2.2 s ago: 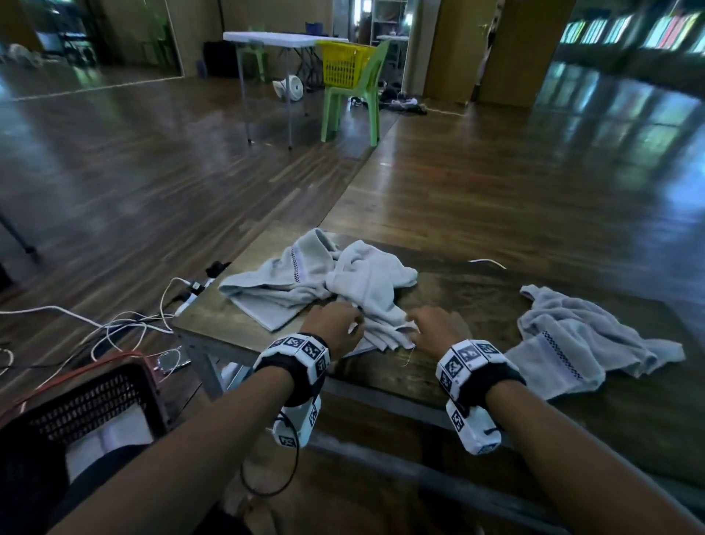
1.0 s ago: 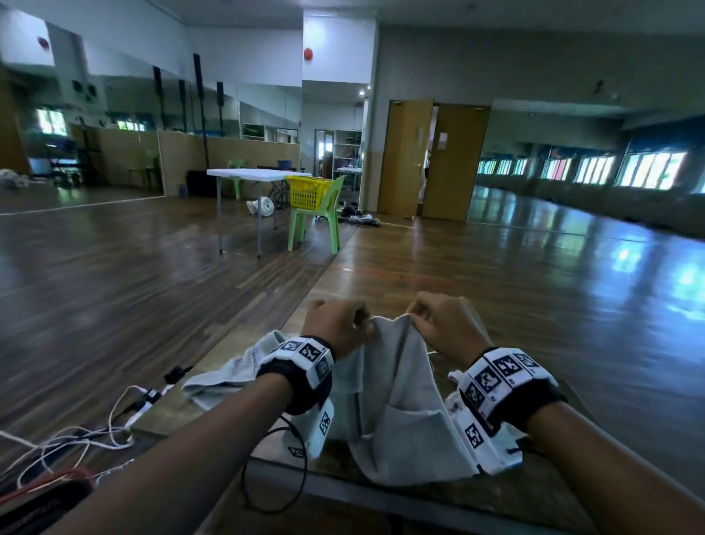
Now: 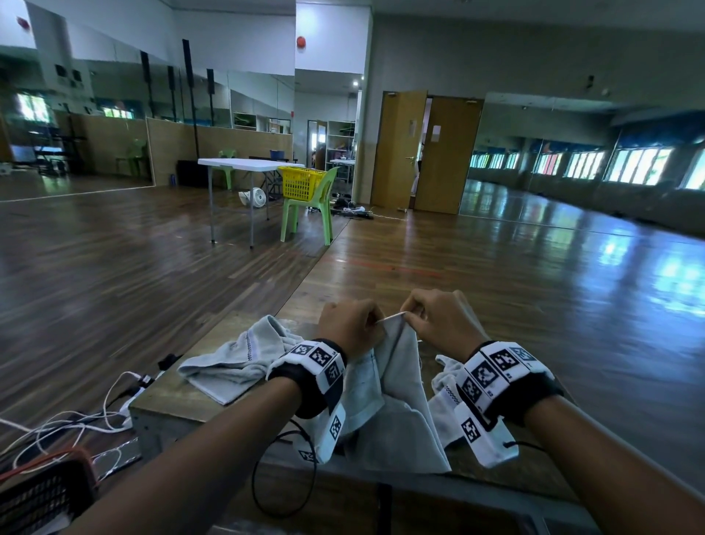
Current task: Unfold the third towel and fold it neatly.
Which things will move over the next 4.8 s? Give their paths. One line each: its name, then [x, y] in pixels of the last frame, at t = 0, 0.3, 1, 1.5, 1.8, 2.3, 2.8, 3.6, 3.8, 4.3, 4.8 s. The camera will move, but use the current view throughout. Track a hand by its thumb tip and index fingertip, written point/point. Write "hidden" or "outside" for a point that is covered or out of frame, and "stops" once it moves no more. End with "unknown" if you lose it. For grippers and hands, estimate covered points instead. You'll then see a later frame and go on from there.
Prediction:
light grey striped towel: [391, 399] [380, 399] [366, 400] [370, 400] [374, 401] [383, 411] [394, 417] [397, 362] [392, 314] [397, 162] [379, 263]
left hand: [381, 326]/[380, 327] [345, 342]/[345, 343] [331, 330]/[336, 333] [367, 300]/[363, 304] [368, 321]/[354, 326] [384, 326]/[373, 329] [378, 366]/[362, 375] [318, 295]/[303, 300] [293, 185]/[287, 187] outside [276, 142]/[278, 148]
right hand: [406, 314]/[404, 317] [409, 319]/[407, 323] [406, 326]/[408, 329] [371, 332]/[378, 330] [387, 304]/[383, 310] [391, 317]/[394, 320] [420, 318]/[425, 318] [492, 256]/[491, 253] [530, 187]/[533, 184] outside [492, 151]/[481, 152]

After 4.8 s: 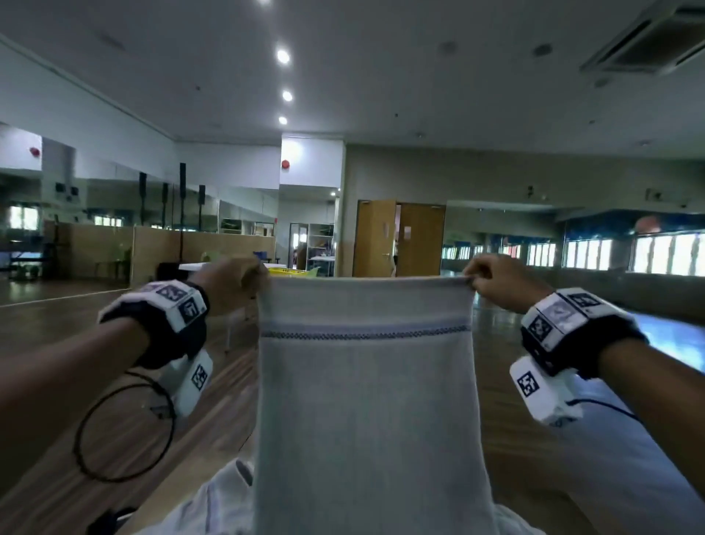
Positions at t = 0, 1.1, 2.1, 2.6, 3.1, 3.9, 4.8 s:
light grey striped towel: [369, 410] outside outside stops
left hand: [256, 280]/[258, 287] [240, 419]/[240, 419] outside outside outside outside outside
right hand: [473, 282]/[463, 285] [462, 435]/[460, 438] outside outside outside outside outside

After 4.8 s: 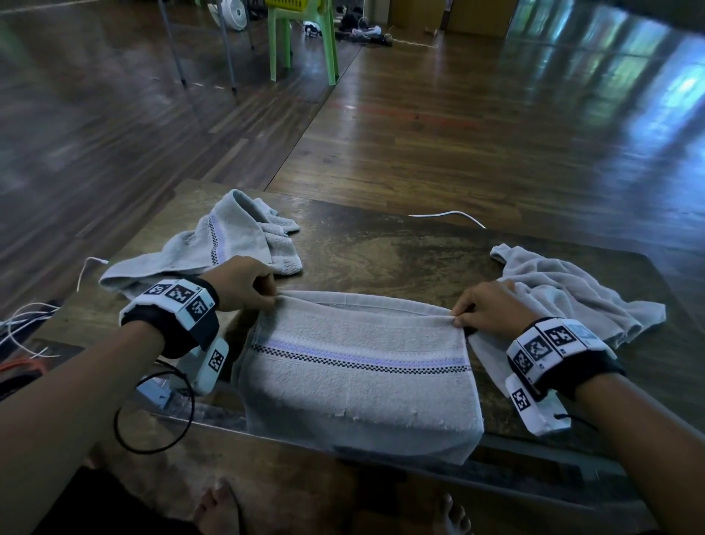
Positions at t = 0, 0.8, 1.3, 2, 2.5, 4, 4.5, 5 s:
light grey striped towel: [361, 375] [359, 371] [376, 408] [411, 483] [417, 281] [365, 348] [365, 348] [365, 288]
left hand: [273, 301]/[271, 299] [259, 284]/[261, 281] [216, 283]/[236, 284] [152, 229]/[166, 238] [161, 218]/[166, 217] [270, 293]/[270, 291] [273, 294]/[272, 293] [256, 245]/[258, 236]
right hand: [452, 315]/[451, 316] [466, 308]/[462, 310] [574, 336]/[579, 335] outside [677, 287]/[684, 294] [456, 304]/[454, 309] [453, 306]/[447, 310] [480, 264]/[477, 255]

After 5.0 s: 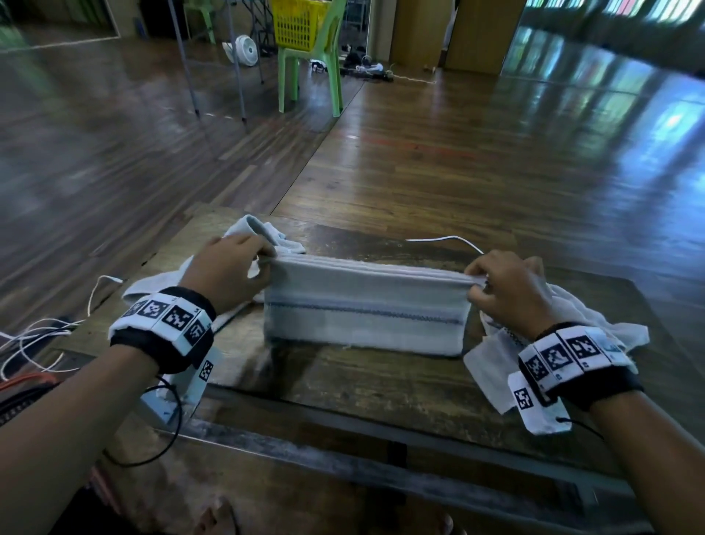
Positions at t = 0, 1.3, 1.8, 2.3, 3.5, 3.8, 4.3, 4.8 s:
light grey striped towel: [367, 306] [369, 327] [370, 327] [370, 333] [357, 347] [304, 342] [345, 344] [353, 347]
left hand: [268, 265]/[270, 257] [347, 360]/[347, 354] [336, 365]/[341, 360] [297, 352]/[290, 349] [271, 342]/[252, 349] [250, 315]/[239, 304] [355, 390]/[356, 370] [376, 410]/[382, 393]
right hand: [472, 285]/[468, 276] [409, 369]/[400, 356] [409, 362]/[404, 361] [451, 369]/[452, 376] [290, 284]/[289, 285] [318, 258]/[313, 253] [378, 296]/[381, 298] [397, 321]/[400, 315]

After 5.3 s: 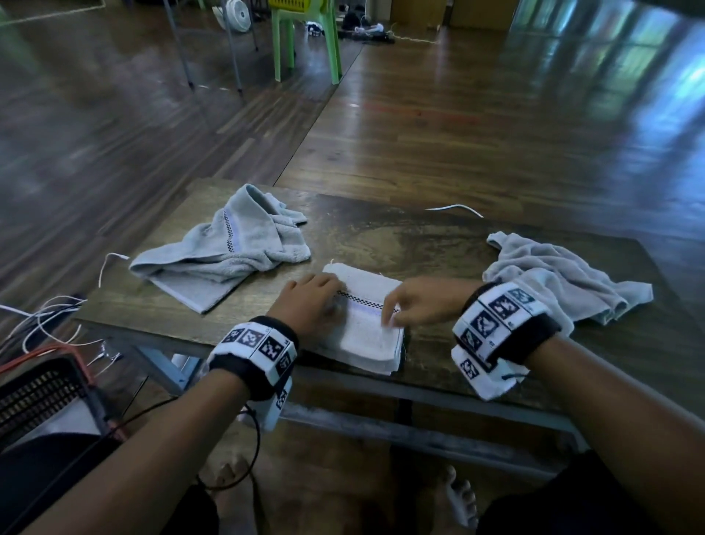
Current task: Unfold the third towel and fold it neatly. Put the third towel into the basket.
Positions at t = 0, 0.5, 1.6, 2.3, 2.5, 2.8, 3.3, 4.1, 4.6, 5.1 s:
light grey striped towel: [358, 317] [382, 337] [396, 349] [392, 351] [392, 351] [392, 351] [396, 350] [386, 360] [350, 384] outside
left hand: [336, 306]/[346, 284] [356, 335]/[347, 341] [358, 299]/[358, 300] [379, 338]/[365, 303] [377, 339]/[362, 299] [355, 321]/[343, 291] [356, 336]/[332, 350] [339, 342]/[340, 347] [272, 339]/[281, 341] outside
right hand: [389, 320]/[382, 324] [432, 317]/[405, 322] [413, 296]/[414, 295] [398, 321]/[401, 295] [402, 319]/[404, 289] [412, 311]/[415, 281] [424, 324]/[431, 323] [422, 339]/[420, 339] [432, 338]/[411, 338] [114, 373]/[100, 363]

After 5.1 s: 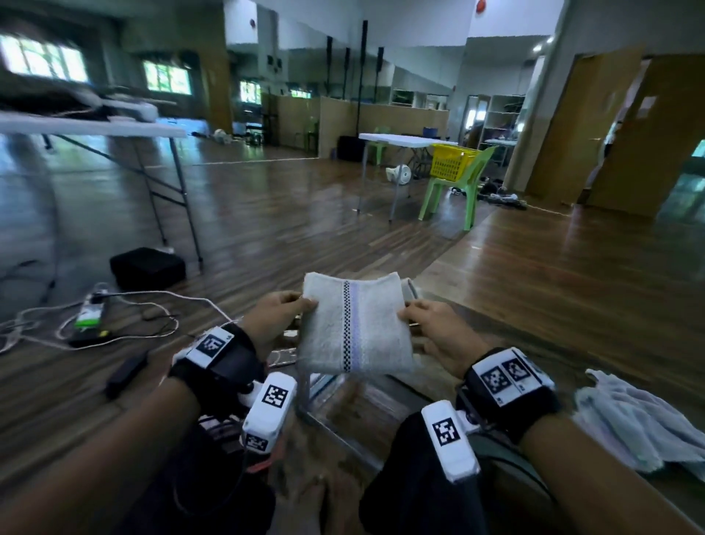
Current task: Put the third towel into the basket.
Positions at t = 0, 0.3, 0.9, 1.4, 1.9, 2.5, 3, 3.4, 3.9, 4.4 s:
light grey striped towel: [355, 324] [259, 337] [210, 409] [222, 404] [223, 409] [223, 407] [226, 410] stops
left hand: [317, 302]/[318, 303] [213, 322]/[215, 324] [172, 400]/[172, 402] [192, 398]/[192, 403] [195, 401]/[194, 401] [197, 403]/[199, 402] [196, 398]/[188, 396] [208, 397]/[203, 387] [210, 407]/[204, 401] [211, 345]/[201, 354]
right hand: [399, 313]/[389, 311] [302, 320]/[293, 323] [244, 390]/[240, 390] [235, 385]/[236, 391] [234, 390]/[238, 392] [239, 388]/[240, 386] [239, 389]/[243, 388] [230, 394]/[234, 379] [229, 403]/[235, 393] [242, 343]/[253, 344]

